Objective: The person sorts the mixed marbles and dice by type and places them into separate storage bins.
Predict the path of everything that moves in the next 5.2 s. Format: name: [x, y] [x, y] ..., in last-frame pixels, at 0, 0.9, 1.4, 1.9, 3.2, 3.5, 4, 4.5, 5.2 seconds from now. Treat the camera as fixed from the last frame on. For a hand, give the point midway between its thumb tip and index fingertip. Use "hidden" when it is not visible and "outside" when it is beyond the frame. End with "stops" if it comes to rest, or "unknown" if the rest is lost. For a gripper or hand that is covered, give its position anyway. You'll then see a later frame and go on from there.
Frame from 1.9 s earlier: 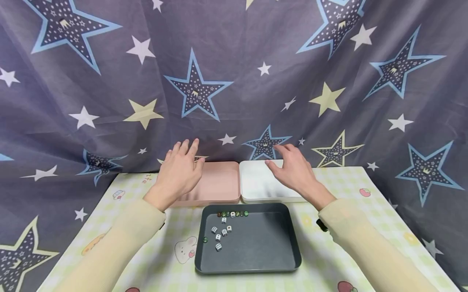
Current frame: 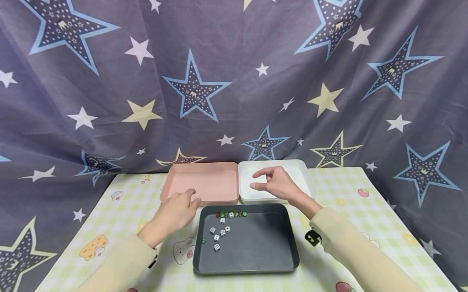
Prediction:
left hand: [192, 194] [195, 222] [198, 233] stops
right hand: [246, 181] [235, 200] [233, 207] [233, 209] [226, 219] [225, 222] [224, 225] [223, 227] [223, 230]

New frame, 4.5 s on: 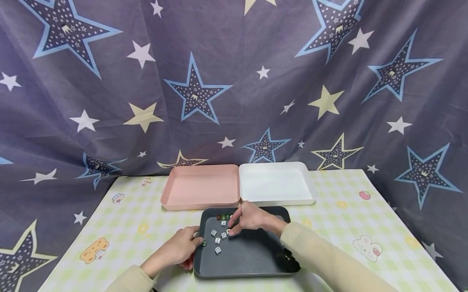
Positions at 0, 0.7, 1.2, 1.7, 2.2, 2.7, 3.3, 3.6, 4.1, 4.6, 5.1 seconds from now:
white die: [229, 232] [228, 232] [229, 232] [230, 227] [232, 222] [232, 216] [231, 209] [231, 206] [232, 201] [231, 198] [228, 196]
right hand: [224, 230] [224, 232] [224, 233] [225, 228] [228, 223] [227, 217] [226, 210] [226, 208] [227, 203] [225, 200] [224, 198]

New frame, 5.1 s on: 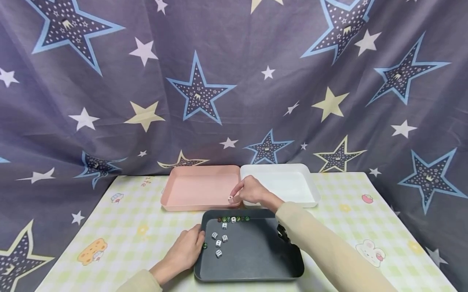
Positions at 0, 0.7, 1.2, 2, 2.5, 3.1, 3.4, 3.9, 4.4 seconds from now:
white die: [230, 198] [228, 196] [226, 195] [223, 194] [222, 192] [217, 191] [220, 197] stops
right hand: [226, 199] [223, 198] [221, 197] [218, 196] [217, 195] [213, 192] [216, 189] [218, 190] [220, 192]

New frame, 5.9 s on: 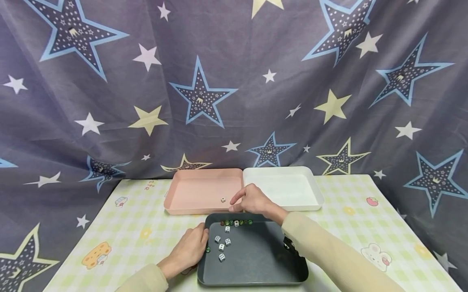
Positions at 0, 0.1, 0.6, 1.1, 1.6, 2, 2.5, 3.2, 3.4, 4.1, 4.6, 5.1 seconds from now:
white die: [227, 242] [227, 242] [227, 242] [227, 242] [227, 242] [227, 242] [227, 242] [227, 242] [228, 241] [227, 239] [227, 231] [225, 222]
right hand: [225, 207] [224, 208] [223, 215] [222, 225] [222, 232] [222, 236] [222, 239] [222, 242] [222, 242] [222, 239] [221, 231] [219, 223]

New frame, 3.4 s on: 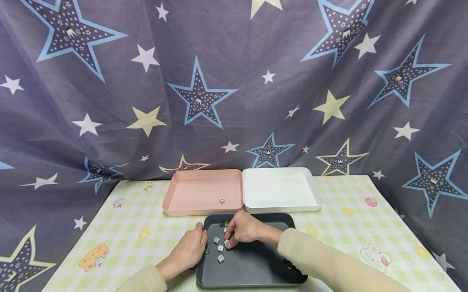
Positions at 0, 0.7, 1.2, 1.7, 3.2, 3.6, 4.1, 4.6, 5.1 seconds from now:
white die: [227, 243] [226, 240] [226, 232] [224, 223] [222, 205] [222, 202] [223, 200] stops
right hand: [221, 243] [221, 241] [220, 232] [218, 224] [217, 207] [216, 204] [217, 201] stops

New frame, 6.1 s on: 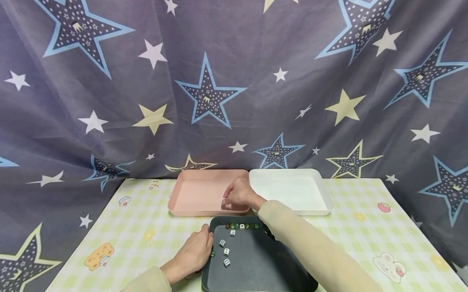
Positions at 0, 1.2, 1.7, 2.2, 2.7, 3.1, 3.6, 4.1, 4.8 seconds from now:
right hand: [218, 201] [220, 199] [221, 203] [222, 208] [219, 220] [216, 231] [213, 242] [210, 249] [210, 254]

